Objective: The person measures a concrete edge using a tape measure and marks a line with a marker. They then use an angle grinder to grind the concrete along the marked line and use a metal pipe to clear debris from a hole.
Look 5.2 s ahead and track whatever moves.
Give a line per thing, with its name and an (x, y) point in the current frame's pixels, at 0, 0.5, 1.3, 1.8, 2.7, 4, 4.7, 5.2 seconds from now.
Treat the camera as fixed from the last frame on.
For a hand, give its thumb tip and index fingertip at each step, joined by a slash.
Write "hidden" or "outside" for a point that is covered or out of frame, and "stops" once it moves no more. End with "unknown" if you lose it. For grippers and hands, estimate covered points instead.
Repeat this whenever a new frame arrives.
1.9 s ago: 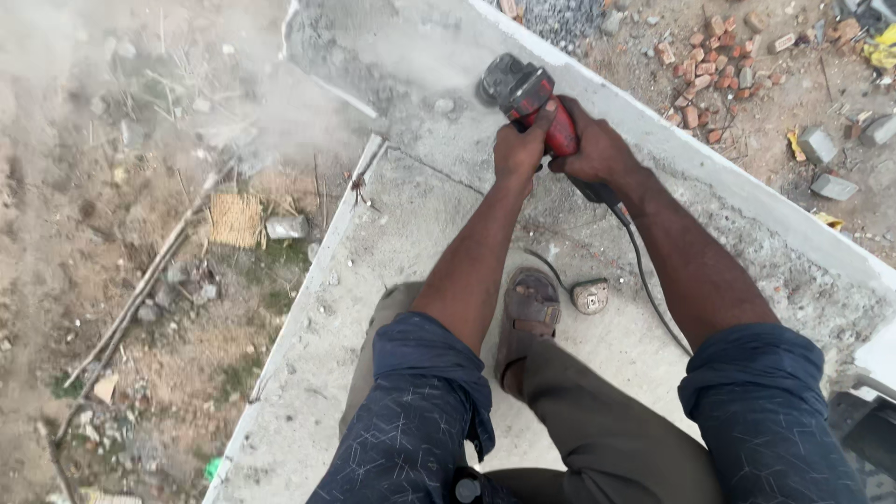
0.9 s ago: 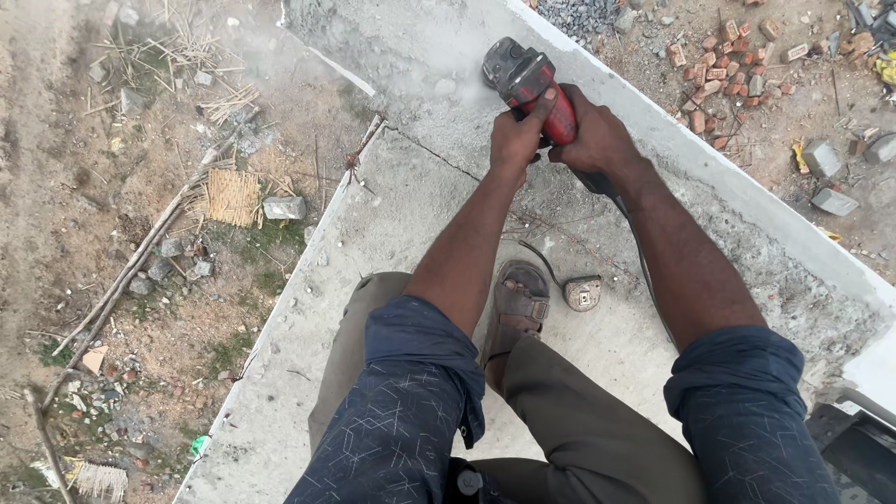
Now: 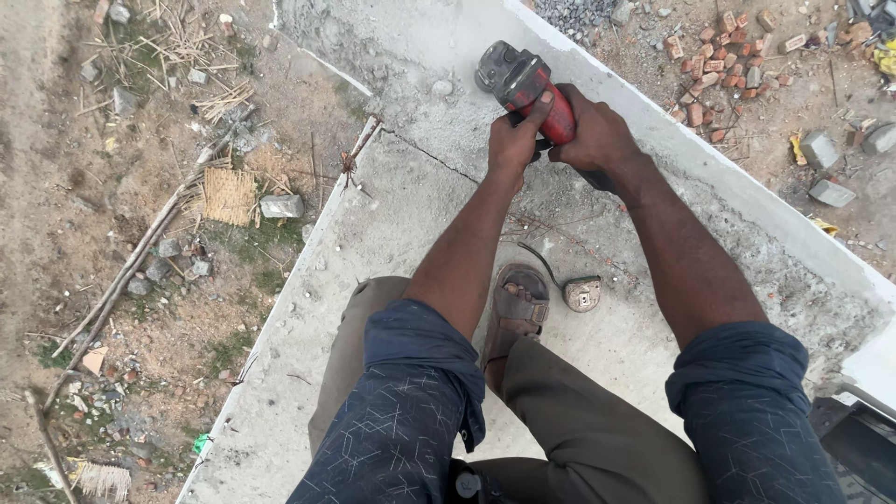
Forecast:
red and black angle grinder: (550, 111) (548, 109) (553, 97) (542, 96) (537, 95) (664, 194) (609, 174) (603, 172)
left hand: (549, 96)/(543, 116) (549, 93)/(544, 108) (568, 89)/(556, 102) (555, 88)/(545, 113) (548, 90)/(538, 113) (618, 297)/(636, 265) (544, 263)/(560, 234) (539, 268)/(541, 245)
right hand: (551, 162)/(557, 89) (548, 159)/(556, 85) (548, 118)/(561, 73) (537, 118)/(552, 79) (534, 126)/(548, 84) (680, 218)/(646, 171) (602, 176)/(598, 159) (587, 177)/(604, 152)

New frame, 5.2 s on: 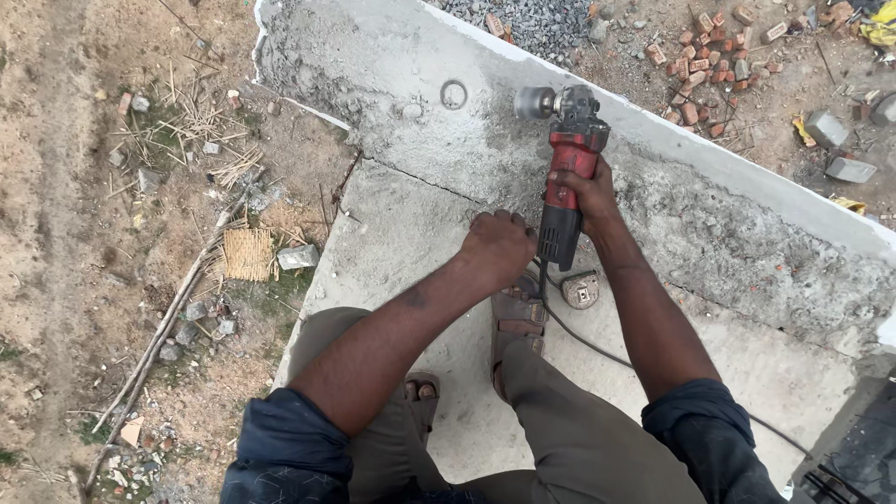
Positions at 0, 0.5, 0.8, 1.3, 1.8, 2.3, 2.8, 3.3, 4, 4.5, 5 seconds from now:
red and black angle grinder: (570, 171) (574, 168) (591, 160) (596, 158) (598, 166) (600, 158) (599, 158) (614, 158) (631, 217) (628, 222) (629, 206)
left hand: (513, 269)/(513, 247) (506, 288)/(513, 241) (508, 282)/(514, 241) (505, 288)/(511, 247) (503, 275)/(506, 250) (503, 279)/(506, 254) (506, 276)/(506, 251) (505, 287)/(503, 254) (495, 277)/(499, 258) (495, 293)/(496, 259) (494, 291)/(495, 258)
right hand: (554, 178)/(568, 152) (562, 169)/(574, 147) (582, 161)/(589, 144) (592, 156)/(595, 142) (595, 161)/(582, 149) (589, 155)/(608, 131) (575, 161)/(606, 132) (592, 161)/(621, 133) (668, 230)/(615, 191) (661, 232)/(610, 197) (649, 223)/(610, 180)

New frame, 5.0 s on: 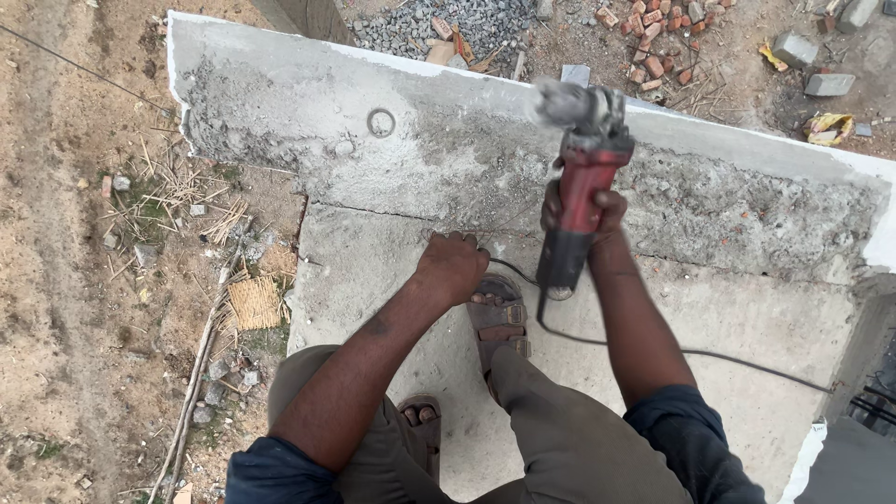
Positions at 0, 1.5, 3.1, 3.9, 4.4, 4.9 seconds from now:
red and black angle grinder: (584, 188) (568, 160) (546, 180) (560, 180) (604, 148) (482, 78)
left hand: (473, 297)/(469, 264) (547, 284)/(527, 213) (512, 288)/(513, 273) (546, 296)/(547, 206) (560, 302)/(545, 178) (515, 199)/(482, 129)
right hand: (606, 200)/(560, 165) (588, 169)/(550, 135) (544, 174)/(529, 176) (566, 169)/(544, 146) (591, 133)/(601, 102) (466, 81)/(462, 44)

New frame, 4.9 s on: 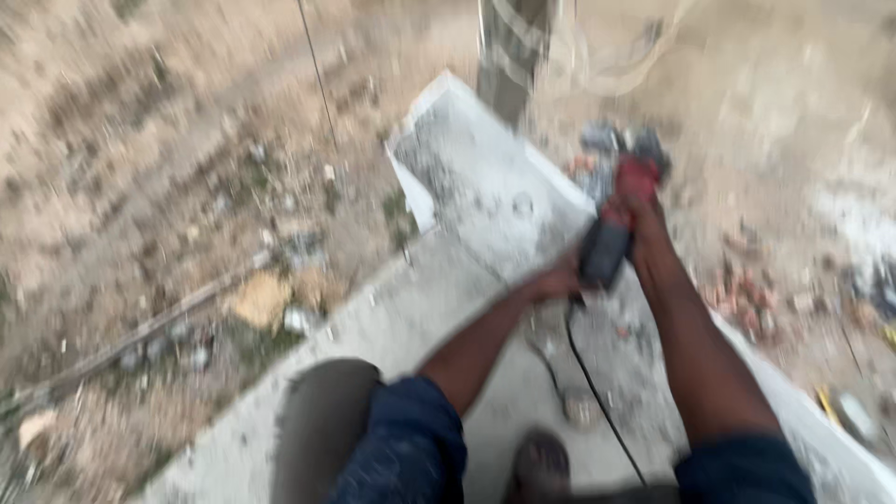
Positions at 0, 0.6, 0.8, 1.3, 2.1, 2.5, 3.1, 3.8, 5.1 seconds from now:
red and black angle grinder: (626, 203) (590, 193) (581, 201) (593, 202) (584, 197) (583, 195) (581, 196) (583, 195) (576, 199)
left hand: (602, 291)/(599, 238) (564, 213)/(555, 208) (586, 190)/(578, 201) (592, 189)/(579, 194) (579, 180)/(574, 193) (578, 179)/(574, 192) (579, 176)/(569, 195) (579, 176)/(573, 196) (571, 185)/(569, 200)
right hand: (616, 198)/(622, 180) (572, 199)/(589, 165) (568, 206)/(589, 174) (584, 238)/(604, 188) (582, 232)/(591, 188) (582, 232)/(590, 188) (582, 233)/(587, 192) stops

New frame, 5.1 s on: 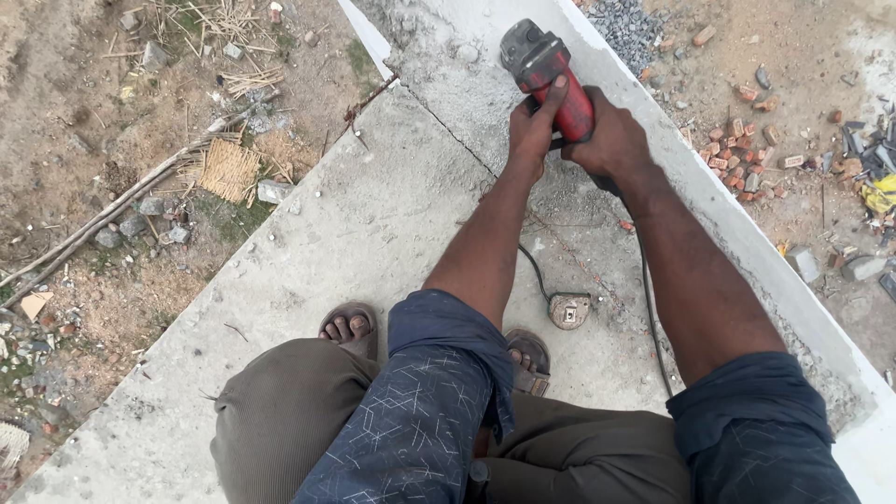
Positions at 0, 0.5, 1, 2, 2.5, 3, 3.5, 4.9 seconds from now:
left hand: (562, 83)/(558, 99) (587, 80)/(562, 99) (563, 81)/(553, 99) (568, 85)/(552, 111) (575, 78)/(553, 104) (574, 91)/(560, 116) (565, 76)/(554, 104) (564, 79)/(554, 100)
right hand: (564, 158)/(582, 97) (569, 157)/(586, 102) (557, 154)/(582, 92) (552, 125)/(569, 79) (553, 108)/(578, 66) (550, 115)/(573, 80) (556, 103)/(569, 66) (546, 99)/(573, 66)

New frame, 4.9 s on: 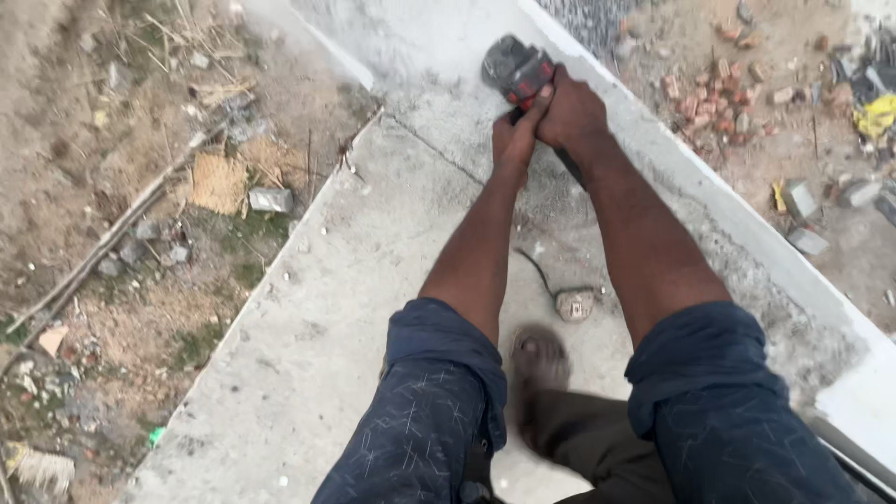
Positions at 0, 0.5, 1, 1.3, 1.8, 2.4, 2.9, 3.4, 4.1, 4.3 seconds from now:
red and black angle grinder: (540, 102) (543, 96) (539, 96) (539, 95) (538, 93) (540, 94) (538, 92) (619, 118) (621, 136) (600, 121)
left hand: (547, 92)/(538, 105) (552, 88)/(538, 107) (552, 89)/(540, 107) (548, 94)/(542, 106) (550, 86)/(536, 103) (547, 90)/(538, 108) (546, 86)/(540, 106) (625, 136)/(597, 109) (587, 268)/(598, 169) (593, 150)/(548, 115)
right hand: (531, 112)/(557, 74) (532, 105)/(555, 75) (531, 104)/(556, 77) (530, 106)/(554, 75) (532, 101)/(550, 74) (528, 101)/(554, 76) (530, 100)/(549, 70) (600, 119)/(614, 92) (623, 115)/(606, 113) (579, 117)/(595, 88)

